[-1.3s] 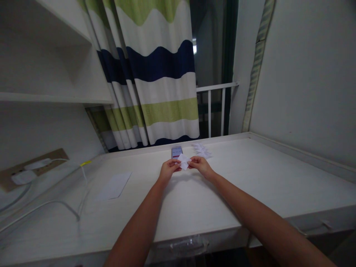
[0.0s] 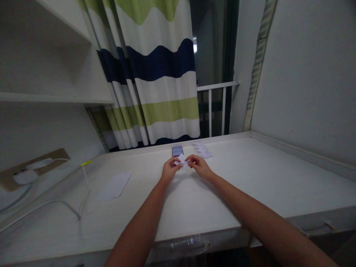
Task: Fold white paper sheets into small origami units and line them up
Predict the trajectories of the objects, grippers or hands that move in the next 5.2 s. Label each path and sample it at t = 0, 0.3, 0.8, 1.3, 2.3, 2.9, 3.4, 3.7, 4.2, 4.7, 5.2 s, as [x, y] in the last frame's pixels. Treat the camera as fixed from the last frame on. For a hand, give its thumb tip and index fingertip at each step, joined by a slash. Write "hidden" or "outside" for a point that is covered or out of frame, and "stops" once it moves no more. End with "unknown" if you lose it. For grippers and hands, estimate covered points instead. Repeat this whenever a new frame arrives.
left hand: [184, 165]/[180, 162] [185, 165]/[181, 162] [185, 165]/[183, 161] [184, 166]/[181, 163] [183, 164]/[184, 162] [187, 167]/[184, 162] [186, 167]/[182, 161] [186, 165]/[184, 163] [187, 168]/[188, 166] [187, 169]/[187, 165] [187, 171]/[185, 163]

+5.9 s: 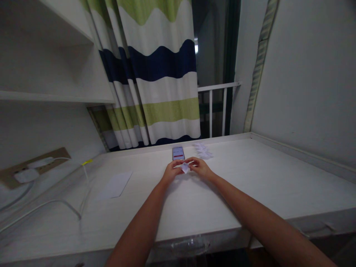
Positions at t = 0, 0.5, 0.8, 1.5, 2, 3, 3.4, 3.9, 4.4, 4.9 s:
left hand: [185, 168]/[184, 163] [185, 166]/[183, 164] [188, 171]/[183, 161] [190, 174]/[189, 174] [191, 174]/[189, 174] [190, 173]/[189, 173] [191, 173]/[188, 173] [189, 171]/[186, 171] [187, 167]/[184, 168] [183, 163]/[180, 163]
right hand: [187, 167]/[185, 163] [190, 167]/[184, 166] [186, 167]/[185, 164] [185, 166]/[185, 168] [186, 166]/[187, 169] [185, 169]/[189, 170] [187, 164]/[188, 165] [187, 168]/[187, 170] [187, 167]/[187, 168] [189, 163]/[189, 164]

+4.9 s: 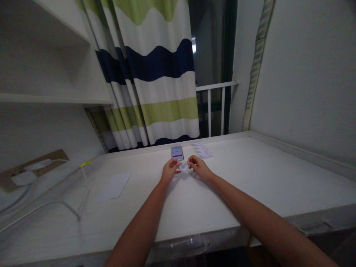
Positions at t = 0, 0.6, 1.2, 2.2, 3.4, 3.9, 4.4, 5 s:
left hand: [182, 163]/[179, 163] [175, 158]/[172, 159] [179, 161]/[176, 162] [185, 168]/[183, 162] [184, 166]/[184, 164] [179, 160]/[182, 162] [175, 158]/[181, 160] [178, 160]/[179, 161]

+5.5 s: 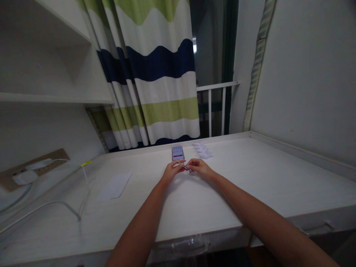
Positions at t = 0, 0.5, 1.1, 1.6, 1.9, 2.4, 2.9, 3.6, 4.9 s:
left hand: [184, 164]/[185, 162] [186, 167]/[185, 162] [187, 166]/[188, 162] [186, 167]/[188, 163] [186, 168]/[188, 162] [190, 171]/[189, 164] [189, 174]/[189, 163] [187, 171]/[187, 161] [183, 162]/[183, 161]

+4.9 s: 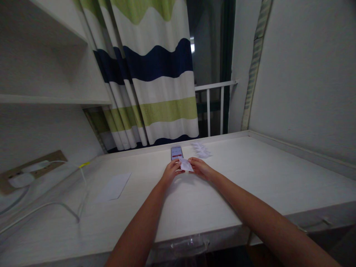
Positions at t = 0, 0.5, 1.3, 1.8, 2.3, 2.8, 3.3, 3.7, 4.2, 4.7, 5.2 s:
small white folded origami unit: [186, 165] [185, 162] [202, 159] [208, 159] stops
left hand: [182, 162]/[182, 161] [179, 161]/[180, 164] [197, 157]/[196, 158] [202, 158]/[202, 159] [202, 157]/[201, 158] [200, 157]/[200, 159] [170, 164]/[171, 163] [130, 177]/[124, 176] [125, 178]/[123, 180] [120, 179]/[119, 181] [123, 179]/[122, 180]
right hand: [188, 161]/[189, 162] [189, 158]/[191, 161] [206, 155]/[207, 157] unknown

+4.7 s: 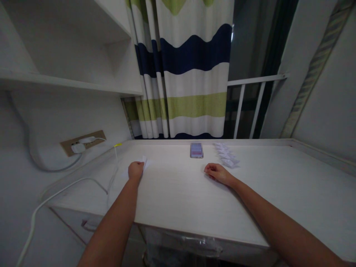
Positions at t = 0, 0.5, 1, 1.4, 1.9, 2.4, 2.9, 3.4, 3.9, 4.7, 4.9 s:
white paper sheet: [139, 166] [138, 169] [140, 170] [140, 170] [140, 170] [142, 165] [138, 154] [194, 162] [208, 164] [205, 166] [204, 167]
left hand: [143, 163]/[142, 165] [146, 163]/[145, 164] [157, 165]/[151, 166] [155, 166]/[153, 162] [153, 165]/[153, 161] [148, 162]/[148, 160] [136, 151]/[136, 147] [186, 149]/[193, 151] [201, 162]/[201, 164] [194, 161]/[196, 162] [199, 163]/[198, 161]
right hand: [204, 171]/[206, 173] [205, 171]/[206, 173] [204, 171]/[206, 173] [205, 171]/[206, 173] [205, 171]/[206, 173] [205, 171]/[206, 173] [205, 172]/[206, 173] [208, 162]/[205, 163] [211, 166]/[211, 166] [214, 166]/[209, 162] [214, 163]/[209, 163]

